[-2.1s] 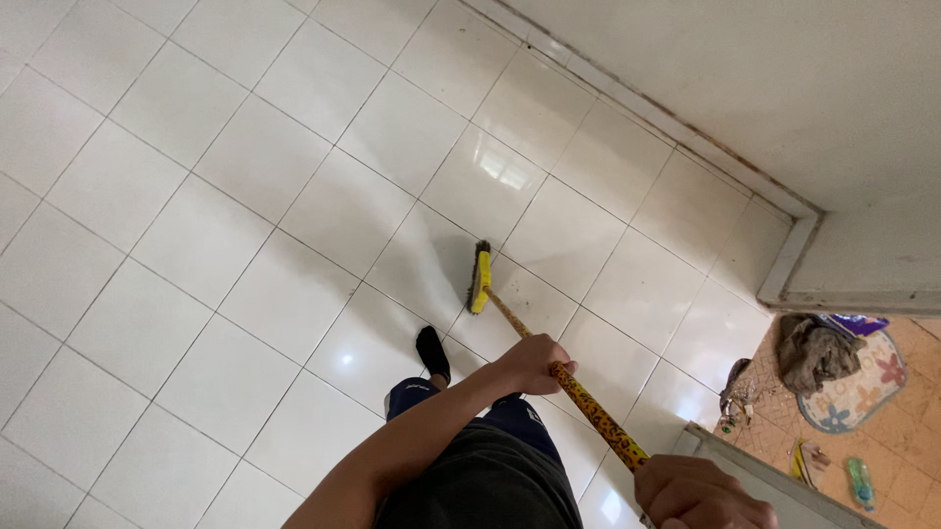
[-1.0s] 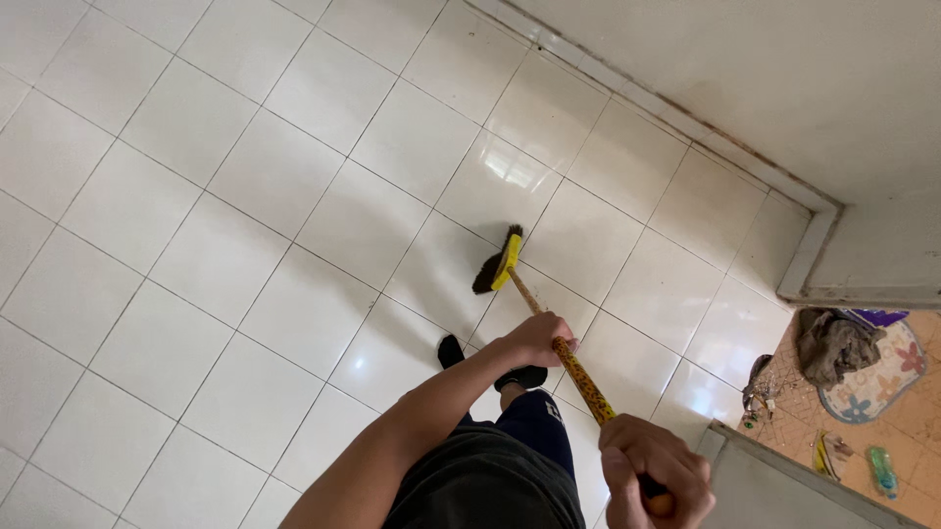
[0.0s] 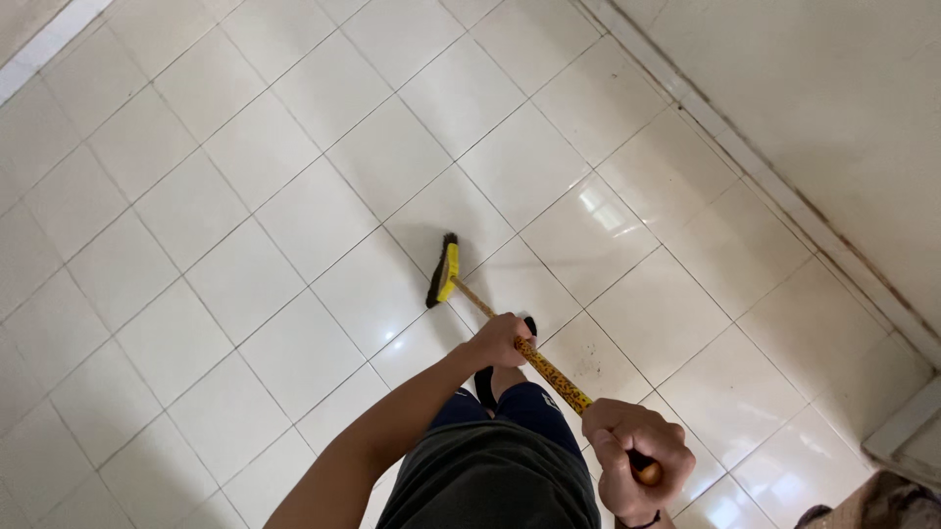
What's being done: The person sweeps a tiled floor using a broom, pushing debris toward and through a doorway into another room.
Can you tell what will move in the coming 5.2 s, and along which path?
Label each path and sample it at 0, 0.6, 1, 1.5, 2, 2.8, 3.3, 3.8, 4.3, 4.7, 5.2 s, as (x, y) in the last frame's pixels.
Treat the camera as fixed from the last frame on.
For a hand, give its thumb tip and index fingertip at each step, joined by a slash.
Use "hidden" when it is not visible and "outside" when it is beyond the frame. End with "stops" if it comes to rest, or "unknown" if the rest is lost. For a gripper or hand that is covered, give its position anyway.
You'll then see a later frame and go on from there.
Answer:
yellow broom with leopard-print handle: (522, 345) (659, 352) (657, 316) (557, 182) (644, 233) (613, 184) (580, 154) (666, 256) (677, 231) (613, 116) (676, 149)
left hand: (523, 358)/(529, 344) (643, 369)/(632, 372) (635, 335)/(628, 337) (532, 209)/(530, 208) (614, 264)/(603, 258) (577, 237)/(583, 241) (559, 200)/(546, 196) (633, 304)/(612, 286) (652, 282)/(623, 269) (575, 172)/(573, 173) (651, 204)/(627, 200)
right hand: (606, 428)/(622, 456) (733, 445)/(746, 485) (783, 467)/(805, 489) (634, 208)/(631, 235) (718, 253)/(710, 273) (696, 238)/(754, 225) (651, 171)/(644, 190) (705, 264)/(710, 282) (739, 263)/(725, 291) (716, 115)/(713, 135) (756, 129)/(755, 150)

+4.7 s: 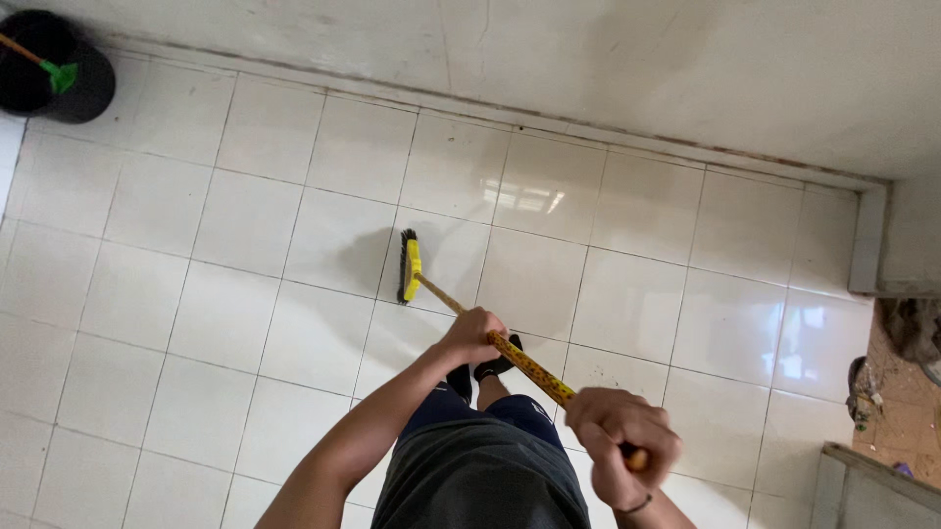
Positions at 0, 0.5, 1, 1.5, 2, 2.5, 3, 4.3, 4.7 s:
yellow broom with leopard-print handle: (498, 339) (568, 333) (581, 341) (417, 246) (484, 226) (521, 250) (406, 155) (436, 51) (504, 37)
left hand: (495, 347)/(494, 349) (575, 331)/(553, 340) (578, 349)/(578, 353) (435, 263)/(435, 265) (506, 258)/(486, 261) (545, 294)/(521, 288) (440, 197)/(422, 205) (453, 110)/(436, 116) (517, 113)/(498, 114)
right hand: (594, 417)/(606, 450) (636, 419)/(650, 453) (698, 468)/(721, 501) (470, 276)/(488, 298) (488, 248)/(487, 273) (470, 277)/(483, 301) (436, 150)/(451, 168) (474, 13)/(486, 23) outside

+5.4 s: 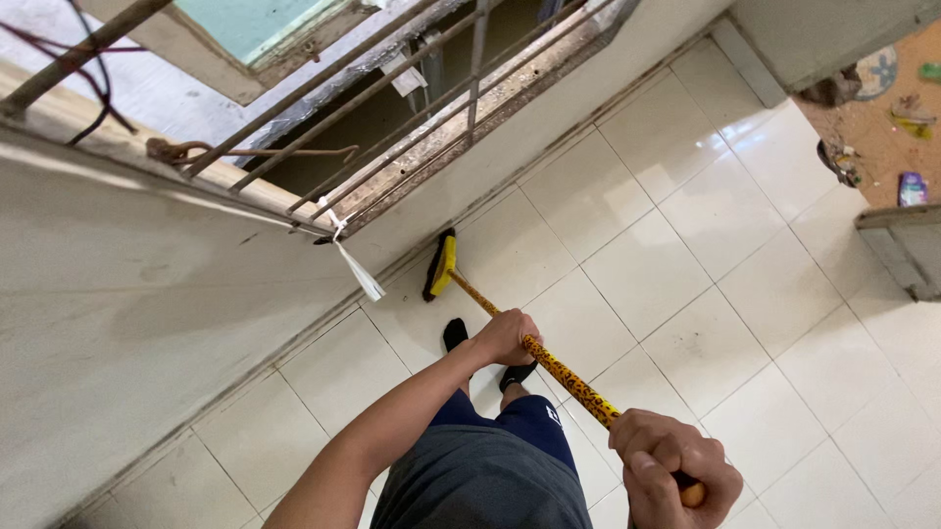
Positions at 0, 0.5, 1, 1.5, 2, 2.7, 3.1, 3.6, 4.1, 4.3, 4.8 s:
yellow broom with leopard-print handle: (531, 344) (611, 363) (610, 334) (725, 359) (757, 339) (721, 224) (715, 166) (752, 141) (762, 173) (784, 208) (782, 172)
left hand: (532, 347)/(521, 348) (601, 376)/(597, 375) (594, 346)/(579, 346) (693, 377)/(667, 369) (730, 355)/(701, 350) (668, 262)/(674, 265) (658, 212)/(657, 213) (683, 196)/(677, 194) (693, 229)/(683, 221) (720, 262)/(702, 248) (718, 223)/(704, 215)
right hand: (642, 461)/(669, 481) (688, 501)/outside (719, 456)/(747, 486) (797, 468)/(841, 488) (897, 478)/(932, 507) (874, 295)/(915, 315) (870, 200)/(895, 219) (925, 168)/outside (895, 173)/(938, 188) (877, 194)/(929, 206) outside

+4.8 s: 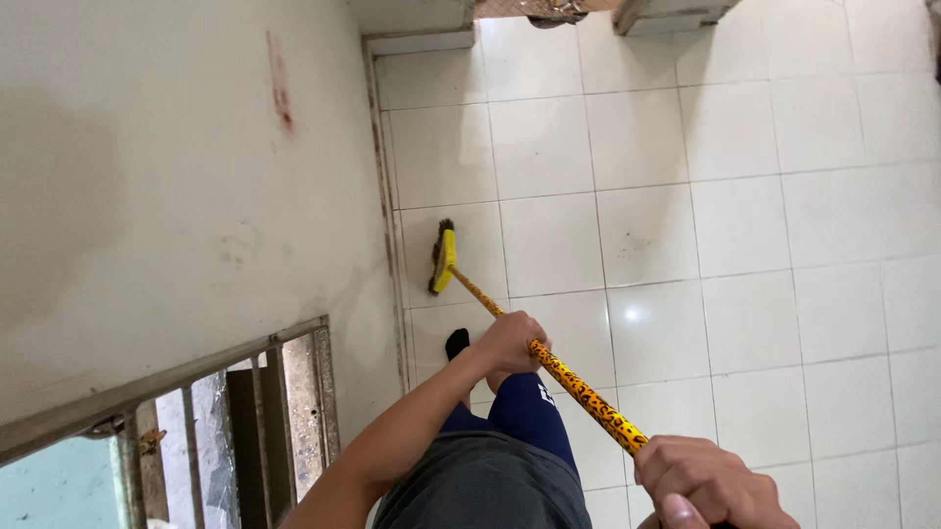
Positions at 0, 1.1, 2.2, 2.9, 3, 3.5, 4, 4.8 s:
yellow broom with leopard-print handle: (538, 350) (516, 203) (489, 77) (471, 22) (487, 19) outside (564, 45) (582, 93)
left hand: (547, 348)/(533, 353) (521, 229)/(510, 235) (504, 137)/(492, 142) (486, 91)/(472, 97) (496, 100)/(486, 101) (465, 73)/(453, 70) (569, 115)/(550, 120) (562, 171)/(550, 165)
right hand: (665, 480)/(704, 512) (659, 220)/(695, 237) (540, 37)/(563, 43) outside outside outside outside/(653, 21) (592, 26)/(629, 37)

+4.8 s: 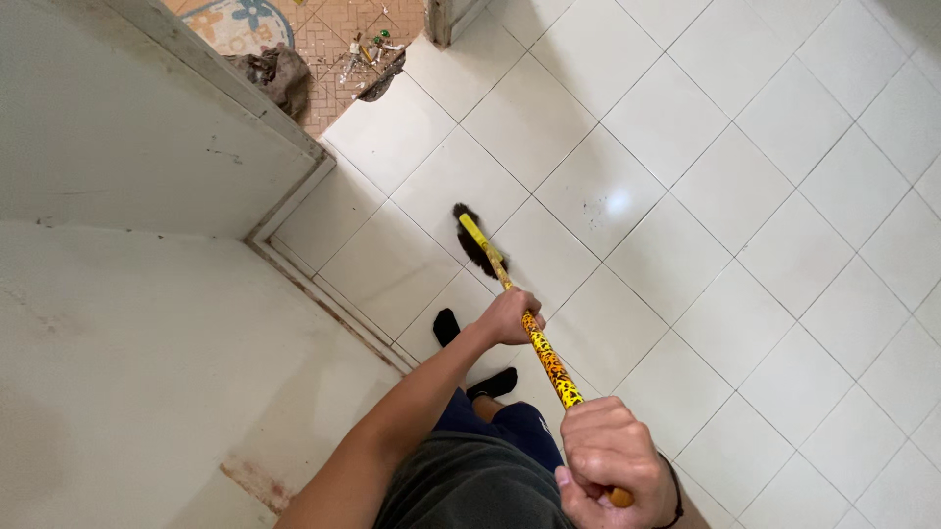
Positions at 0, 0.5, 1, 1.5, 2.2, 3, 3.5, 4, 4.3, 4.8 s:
yellow broom with leopard-print handle: (529, 322) (633, 438) (666, 499) (638, 433) (741, 510) (632, 298) (650, 292) (753, 408) (805, 358) (759, 280)
left hand: (538, 321)/(524, 321) (641, 460)/(626, 441) (627, 492)/(615, 476) (597, 413)/(586, 401) (696, 499)/(689, 490) (586, 316)/(583, 306) (617, 311)/(614, 301) (718, 419)/(716, 411) (743, 381)/(730, 370) (691, 305)/(685, 295)
right hand: (567, 470)/(615, 485) outside outside outside outside (765, 370)/(770, 406) (770, 404)/(772, 440) outside outside outside

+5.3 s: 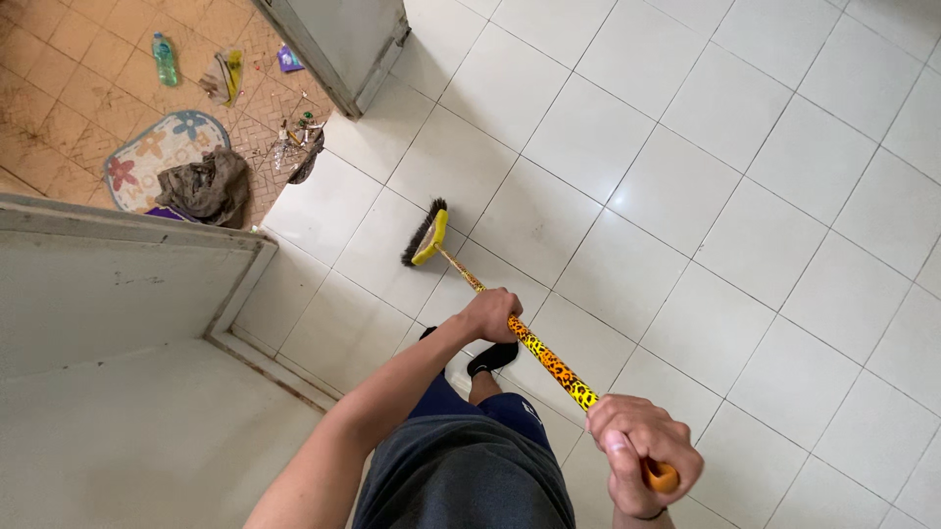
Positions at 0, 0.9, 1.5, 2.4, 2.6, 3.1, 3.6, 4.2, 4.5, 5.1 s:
yellow broom with leopard-print handle: (515, 325) (684, 355) (586, 249) (654, 286) (609, 245) (513, 182) (592, 156) (558, 68) (530, 67) (555, 66)
left hand: (511, 334)/(505, 325) (670, 373)/(662, 367) (581, 280)/(570, 275) (638, 328)/(635, 322) (601, 291)/(593, 284) (521, 227)/(513, 223) (590, 204)/(590, 197) (571, 122)/(552, 128) (542, 120)/(524, 129) (570, 121)/(557, 127)
right hand: (616, 430)/(639, 466) (766, 417)/(771, 473) (654, 290)/(688, 321) (716, 297)/(733, 346) (666, 245)/(688, 283) (561, 175)/(584, 201) (740, 148)/(758, 176) outside/(670, 7) outside outside

